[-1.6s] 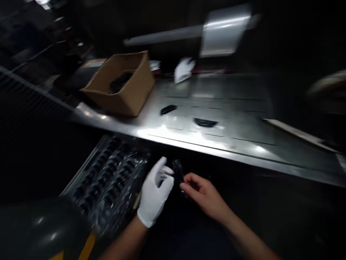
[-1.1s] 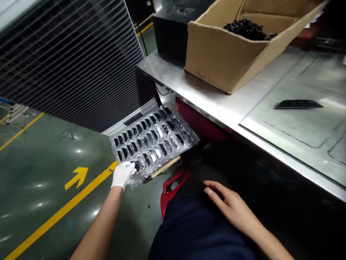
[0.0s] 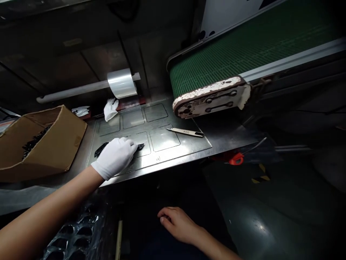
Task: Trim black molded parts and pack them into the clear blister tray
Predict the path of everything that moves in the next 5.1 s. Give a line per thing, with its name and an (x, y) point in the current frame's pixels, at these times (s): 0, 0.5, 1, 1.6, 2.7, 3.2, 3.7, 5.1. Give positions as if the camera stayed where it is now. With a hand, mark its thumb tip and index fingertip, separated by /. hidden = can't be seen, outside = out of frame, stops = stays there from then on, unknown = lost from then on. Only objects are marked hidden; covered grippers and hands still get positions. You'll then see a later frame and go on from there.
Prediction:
film-wrapped black molded part: (138, 147) (139, 146) (138, 145) (140, 140) hidden hidden (140, 156) (140, 156)
black molded part: hidden hidden hidden hidden outside hidden (185, 157) (142, 205)
left hand: (133, 150)/(133, 152) (133, 148)/(140, 147) (130, 146)/(139, 143) (134, 140)/(141, 139) unknown

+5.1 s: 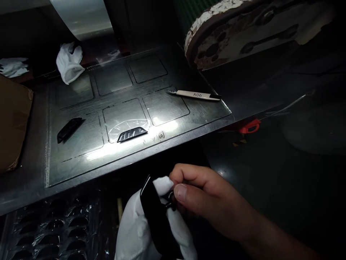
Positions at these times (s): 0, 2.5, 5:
black molded part: (158, 219) hidden (131, 197)
right hand: (171, 189)/(178, 201) outside (138, 202)/(144, 197)

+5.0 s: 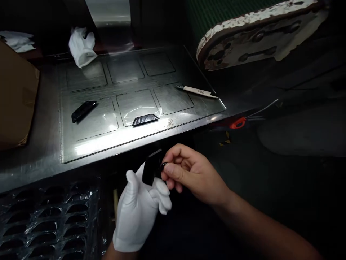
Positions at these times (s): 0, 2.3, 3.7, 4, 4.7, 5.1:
black molded part: (152, 167) (128, 175) (156, 179) (151, 176) (158, 177) (151, 172)
cream utility knife: (198, 91) (205, 86) (171, 176) (171, 181) (172, 153) (180, 155)
left hand: (132, 170)/(159, 165) (122, 173)/(133, 158) (148, 177)/(163, 161) (143, 175)/(158, 159) (163, 176)/(167, 166) (149, 172)/(159, 156)
right hand: (162, 167)/(164, 166) (197, 90)/(191, 89) (174, 179)/(159, 175) (179, 182)/(160, 175) (176, 156)/(168, 153) (179, 160)/(169, 158)

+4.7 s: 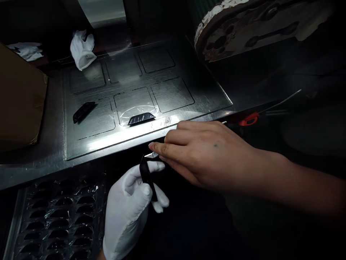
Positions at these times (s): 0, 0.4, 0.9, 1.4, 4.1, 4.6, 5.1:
black molded part: (147, 178) (140, 173) (135, 171) (138, 166) hidden hidden (171, 174)
cream utility knife: (158, 154) (164, 157) (156, 168) (160, 170) hidden (187, 94) (187, 94)
left hand: (150, 177)/(160, 166) (135, 173)/(151, 156) (133, 172)/(145, 155) (137, 165)/(142, 152) unknown
right hand: (166, 156)/(161, 153) (166, 161)/(158, 158) (161, 169)/(156, 168) (171, 172)/(169, 174) unknown

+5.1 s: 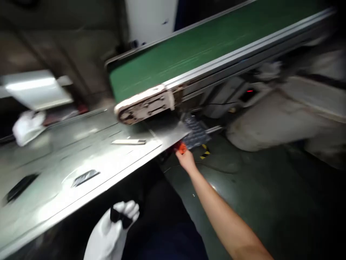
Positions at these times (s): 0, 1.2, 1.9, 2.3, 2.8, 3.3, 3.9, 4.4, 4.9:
film-wrapped black molded part: (85, 178) (85, 178) (85, 178) (85, 178) (97, 165) (61, 245) outside outside hidden
black molded part: (121, 218) (94, 159) stops
cream utility knife: (129, 142) hidden (111, 148) (120, 150) (135, 136) (138, 135) stops
left hand: (124, 215)/(123, 206) (86, 185)/(82, 167) (76, 168)/(79, 166) (77, 168)/(80, 165) (85, 171)/(97, 169) (58, 252)/(53, 240) outside outside outside
right hand: (175, 149)/(176, 150) (92, 155)/(101, 154) (106, 150)/(103, 147) (117, 147)/(116, 147) (138, 141)/(132, 134) (60, 258)/(80, 247) outside unknown

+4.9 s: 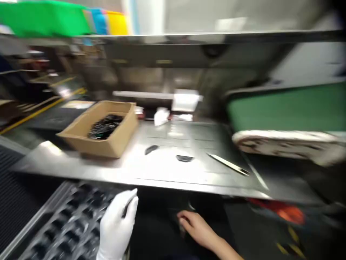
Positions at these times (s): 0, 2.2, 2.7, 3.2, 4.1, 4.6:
black molded part: hidden hidden hidden (318, 231) (217, 259) outside

